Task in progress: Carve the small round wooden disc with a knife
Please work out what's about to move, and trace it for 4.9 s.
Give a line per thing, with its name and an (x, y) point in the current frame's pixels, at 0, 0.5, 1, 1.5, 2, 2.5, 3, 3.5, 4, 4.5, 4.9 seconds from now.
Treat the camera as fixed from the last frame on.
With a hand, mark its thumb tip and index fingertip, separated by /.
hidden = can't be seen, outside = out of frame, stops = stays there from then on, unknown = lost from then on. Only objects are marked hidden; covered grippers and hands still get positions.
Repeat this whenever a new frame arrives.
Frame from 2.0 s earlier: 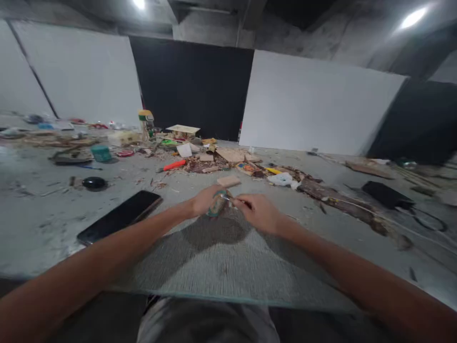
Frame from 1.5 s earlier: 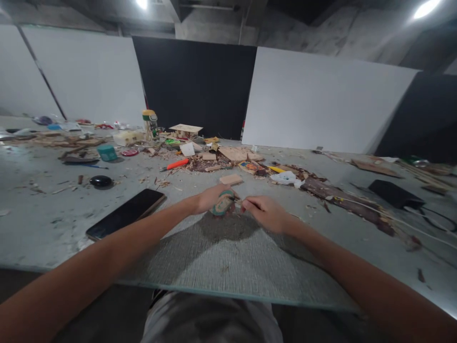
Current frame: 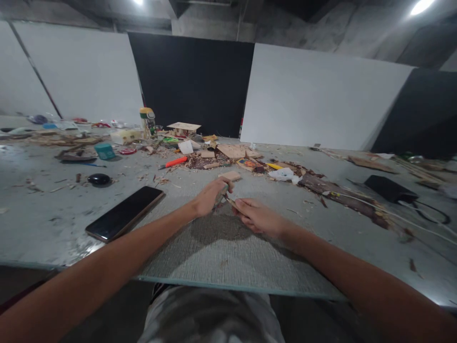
small carving knife: (231, 201) (236, 202) (238, 202) (233, 202) (234, 200) (234, 201) (234, 201) (235, 199) (238, 194) (239, 196) (241, 197)
right hand: (234, 200)/(236, 215) (236, 198)/(238, 211) (234, 197)/(238, 212) (233, 200)/(237, 214) (234, 197)/(236, 212) (236, 198)/(237, 212) (234, 198)/(236, 213) (236, 196)/(238, 210) (240, 199)/(237, 203) (240, 200)/(242, 206) (241, 201)/(241, 207)

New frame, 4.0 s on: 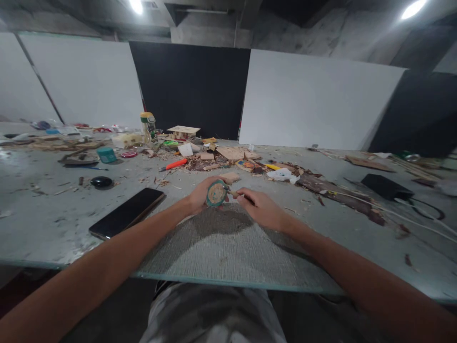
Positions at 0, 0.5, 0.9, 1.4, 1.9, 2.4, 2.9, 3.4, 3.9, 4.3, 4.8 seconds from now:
left hand: (221, 179)/(228, 184) (223, 183)/(230, 188) (225, 183)/(232, 192) (221, 184)/(232, 192) (222, 181)/(231, 191) (223, 181)/(231, 193) (227, 187)/(230, 196) (226, 184)/(231, 196) (224, 183)/(231, 193) (225, 182)/(233, 191) (229, 191)/(230, 199)
right hand: (239, 198)/(236, 203) (239, 199)/(241, 206) (240, 200)/(240, 206) (240, 202)/(244, 212) (241, 201)/(243, 209) (241, 201)/(242, 209) (236, 203)/(239, 213) (235, 204)/(238, 214) (235, 202)/(238, 208) (236, 198)/(241, 214) (235, 203)/(241, 214)

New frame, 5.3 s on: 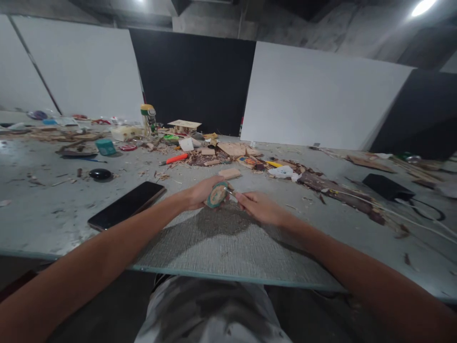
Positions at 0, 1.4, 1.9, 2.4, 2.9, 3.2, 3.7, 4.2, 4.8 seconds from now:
right hand: (236, 194)/(244, 210) (238, 195)/(246, 206) (238, 195)/(245, 204) (238, 199)/(248, 209) (239, 194)/(246, 205) (239, 195)/(247, 205) (238, 204)/(249, 212) (240, 196)/(248, 207) (234, 197)/(247, 211)

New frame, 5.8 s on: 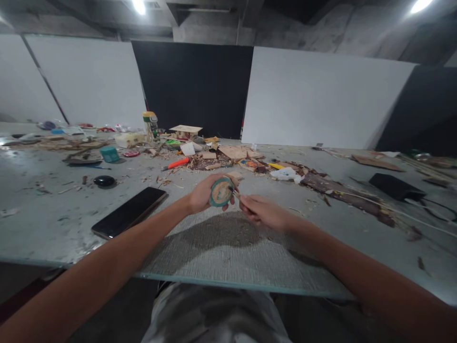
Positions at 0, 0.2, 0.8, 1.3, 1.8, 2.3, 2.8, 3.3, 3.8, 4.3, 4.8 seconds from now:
left hand: (227, 177)/(236, 187) (225, 176)/(236, 184) (228, 184)/(234, 195) (231, 187)/(230, 200) (231, 190)/(235, 195) (228, 180)/(236, 194) (229, 184)/(233, 193) (228, 184)/(230, 196) (217, 172)/(228, 186) (222, 175)/(231, 185) (227, 185)/(228, 195)
right hand: (237, 194)/(247, 211) (238, 196)/(246, 212) (235, 201)/(247, 216) (239, 204)/(243, 206) (236, 198)/(245, 214) (238, 200)/(247, 215) (237, 199)/(246, 217) (233, 202)/(241, 217) (240, 195)/(245, 206) (240, 198)/(238, 207) (237, 199)/(243, 214)

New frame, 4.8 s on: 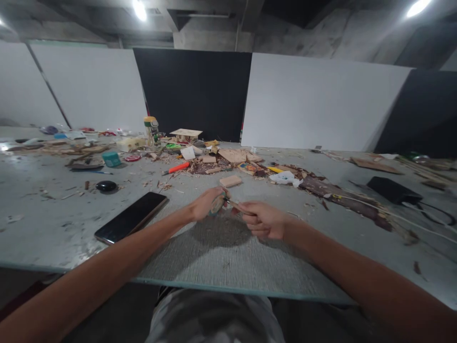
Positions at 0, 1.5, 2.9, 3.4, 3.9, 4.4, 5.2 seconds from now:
round wooden disc with teal rim: (218, 203) (217, 202) (218, 200) (217, 198) (218, 199) (213, 194) (214, 197)
small carving knife: (236, 205) (232, 204) (232, 205) (230, 202) (232, 203) (229, 198) (230, 199)
left hand: (227, 191)/(228, 200) (219, 189)/(234, 197) (220, 187)/(231, 197) (220, 182)/(232, 195) (225, 185)/(229, 193) (216, 179)/(225, 191) (221, 185)/(229, 193)
right hand: (237, 204)/(243, 219) (237, 208)/(241, 219) (235, 205)/(236, 218) (235, 204)/(234, 215) (235, 203)/(232, 215) (232, 199)/(233, 210) (236, 201)/(238, 214)

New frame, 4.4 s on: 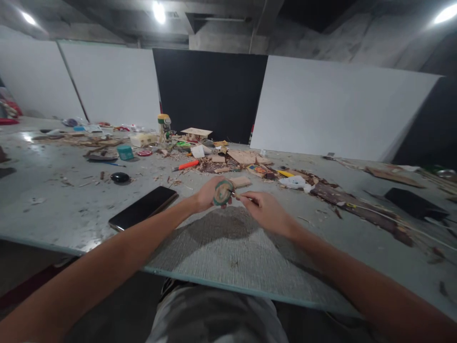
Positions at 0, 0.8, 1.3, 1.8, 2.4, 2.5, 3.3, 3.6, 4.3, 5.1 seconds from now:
left hand: (226, 176)/(235, 190) (232, 182)/(239, 192) (232, 184)/(239, 192) (232, 184)/(238, 195) (232, 187)/(236, 199) (231, 186)/(236, 199) (229, 184)/(237, 198) (229, 184)/(237, 199) (237, 196)/(237, 204) (233, 186)/(238, 203)
right hand: (241, 197)/(242, 209) (246, 200)/(247, 213) (246, 201)/(247, 213) (243, 199)/(241, 211) (244, 206)/(241, 201) (243, 205)/(240, 202) (245, 201)/(243, 212) (246, 201)/(242, 210) (244, 199)/(246, 215) (242, 201)/(241, 213)

